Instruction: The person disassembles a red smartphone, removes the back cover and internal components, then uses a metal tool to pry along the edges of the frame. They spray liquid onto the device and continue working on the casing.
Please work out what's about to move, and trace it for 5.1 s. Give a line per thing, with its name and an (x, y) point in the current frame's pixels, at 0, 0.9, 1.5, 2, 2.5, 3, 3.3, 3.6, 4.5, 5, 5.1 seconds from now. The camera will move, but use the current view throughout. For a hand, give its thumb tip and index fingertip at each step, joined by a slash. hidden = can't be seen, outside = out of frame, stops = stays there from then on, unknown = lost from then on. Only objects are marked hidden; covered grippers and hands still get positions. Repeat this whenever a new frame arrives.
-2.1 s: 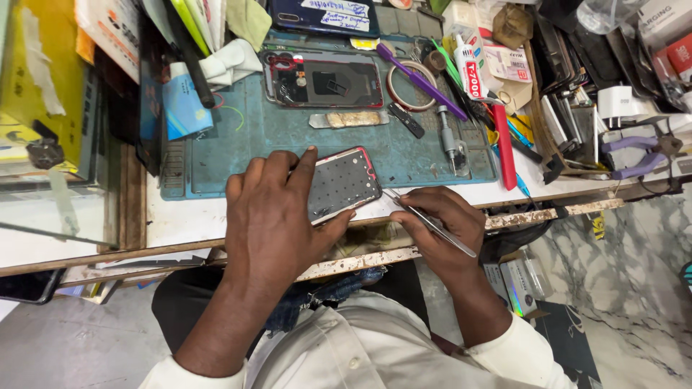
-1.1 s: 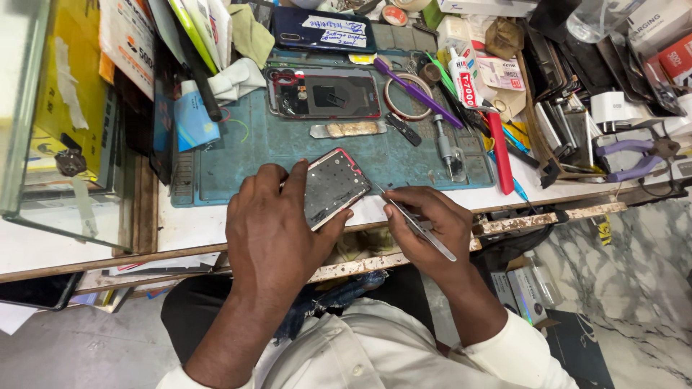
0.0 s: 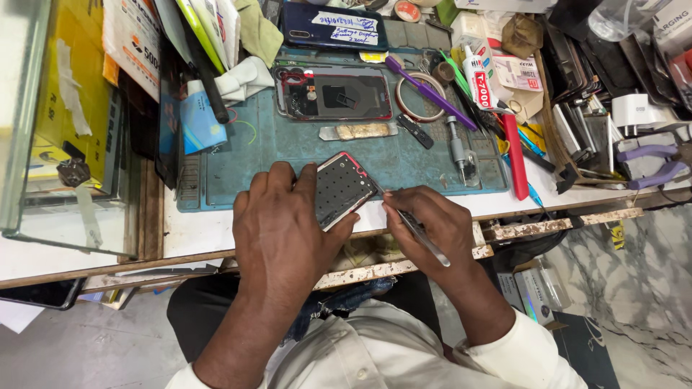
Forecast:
red smartphone frame: (324, 201) (330, 209) (330, 203) (333, 205) (334, 205) (334, 205) (336, 208) (336, 210) (315, 185) (322, 184) (322, 178)
metal tweezers: (417, 231) (431, 224) (426, 226) (427, 214) (426, 218) (431, 216) (425, 218) (430, 216) (435, 190) (434, 179) (434, 179)
left hand: (351, 223)/(307, 168) (357, 231)/(315, 175) (355, 227)/(313, 170) (358, 228)/(315, 172) (359, 225)/(319, 171) (360, 227)/(320, 171) (361, 229)/(319, 174) (362, 232)/(321, 174) (350, 211)/(305, 158) (353, 212)/(313, 160) (351, 206)/(313, 155)
right hand: (387, 209)/(392, 199) (401, 210)/(403, 198) (393, 204)/(400, 197) (399, 201)/(401, 190) (399, 201)/(402, 191) (403, 201)/(404, 191) (402, 202)/(405, 193) (405, 204)/(406, 194) (442, 210)/(442, 169) (432, 239)/(439, 212) (400, 261)/(405, 237)

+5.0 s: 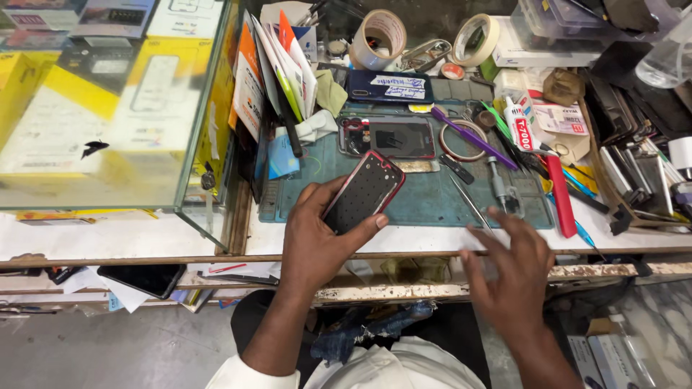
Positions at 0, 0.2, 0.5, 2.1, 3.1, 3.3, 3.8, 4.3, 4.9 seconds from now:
red smartphone frame: (360, 198) (361, 193) (359, 195) (333, 246) (349, 244) (352, 240) (351, 231) (345, 250) (333, 300)
clear spray bottle: (669, 58) (669, 58) (669, 58) outside (607, 195) (572, 207) (593, 214) (590, 215) (467, 281)
worn wooden drawer: (405, 292) (402, 290) (398, 269) (428, 281) stops
left hand: (383, 221)/(355, 179) (382, 216)/(356, 176) (380, 216)/(355, 178) (328, 228)/(336, 223) (342, 237)/(347, 219) (340, 233)/(346, 202) (333, 222)/(358, 201) (314, 235)/(352, 209) (300, 260)/(376, 265)
right hand: (460, 257)/(466, 233) (429, 275)/(435, 254) (420, 261)/(425, 227) outside (592, 122)/(643, 79) (576, 150)/(631, 104) (597, 214)/(678, 162) (579, 224)/(685, 164) (444, 300)/(478, 210)

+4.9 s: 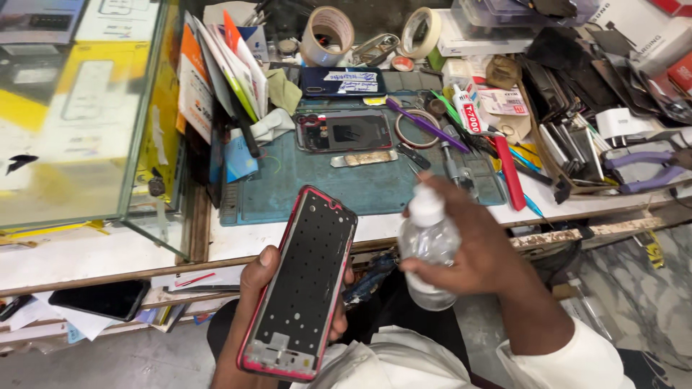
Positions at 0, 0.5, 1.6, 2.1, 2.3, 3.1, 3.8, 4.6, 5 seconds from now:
red smartphone frame: (299, 282) (298, 260) (308, 243) (315, 236) (316, 233) (321, 210) (313, 200) (320, 209) (349, 234)
clear spray bottle: (429, 254) (391, 264) (391, 277) (388, 288) (386, 290) (392, 299) (387, 298) (408, 282) (411, 274)
left hand: (263, 246)/(339, 245) (272, 217)/(335, 243) (286, 213)/(338, 216) (292, 208)/(339, 211) (293, 206)/(338, 209) (297, 210)/(327, 171) (301, 220)/(316, 168) (341, 244)/(301, 164) (375, 270)/(338, 205)
right hand: (406, 270)/(425, 180) (365, 273)/(361, 205) (364, 282)/(361, 210) (361, 297)/(355, 226) (360, 301)/(353, 226) (367, 310)/(364, 236) (365, 309)/(371, 234) (382, 283)/(402, 206) (386, 274)/(410, 199)

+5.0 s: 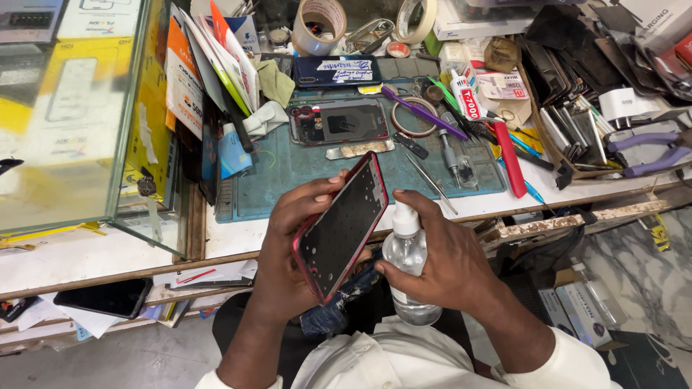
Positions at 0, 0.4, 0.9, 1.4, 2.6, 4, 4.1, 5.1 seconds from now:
red smartphone frame: (342, 227) (347, 228) (349, 224) (348, 217) (337, 186) (336, 191) (337, 191) (338, 198)
clear spray bottle: (409, 265) (412, 263) (410, 260) (406, 283) (385, 302) (386, 289) (386, 288) (394, 279)
left hand: (370, 262)/(328, 198) (364, 261)/(339, 241) (368, 260)/(338, 250) (354, 246)/(344, 245) (364, 215)/(330, 203) (362, 216)/(328, 195) stops
right hand: (384, 265)/(406, 189) (386, 263)/(411, 185) (383, 267)/(403, 181) (386, 300)/(376, 201) (364, 329)/(362, 249) (363, 306)/(369, 234) (364, 305)/(369, 234) (367, 290)/(379, 218)

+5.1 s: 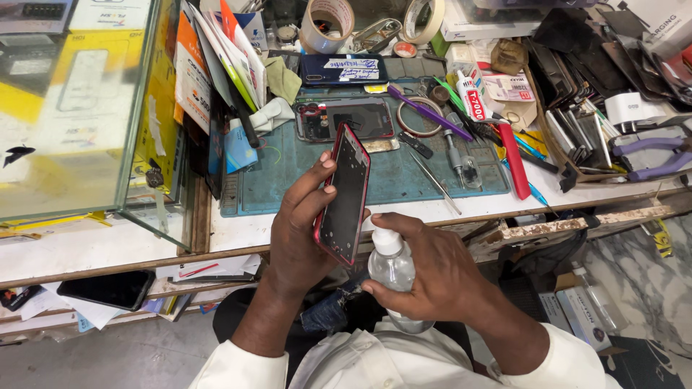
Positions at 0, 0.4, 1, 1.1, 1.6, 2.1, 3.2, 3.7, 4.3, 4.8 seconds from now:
red smartphone frame: (343, 196) (343, 206) (332, 202) (330, 199) (323, 201) (302, 191) (314, 185) (316, 182) (311, 182) (309, 181)
clear spray bottle: (396, 277) (408, 258) (422, 249) (434, 247) (473, 240) outside hidden hidden hidden hidden
left hand: (366, 218)/(333, 191) (373, 235)/(328, 186) (363, 230)/(309, 166) (358, 229)/(305, 163) (321, 233)/(301, 148) (288, 191)/(295, 147) (314, 185)/(305, 145) (315, 184)/(307, 144) (312, 181)/(302, 143) (304, 176)/(301, 148)
right hand: (369, 287)/(382, 216) (382, 259)/(405, 182) (394, 250)/(424, 168) (405, 247)/(437, 162) (446, 240)/(489, 156) outside unknown

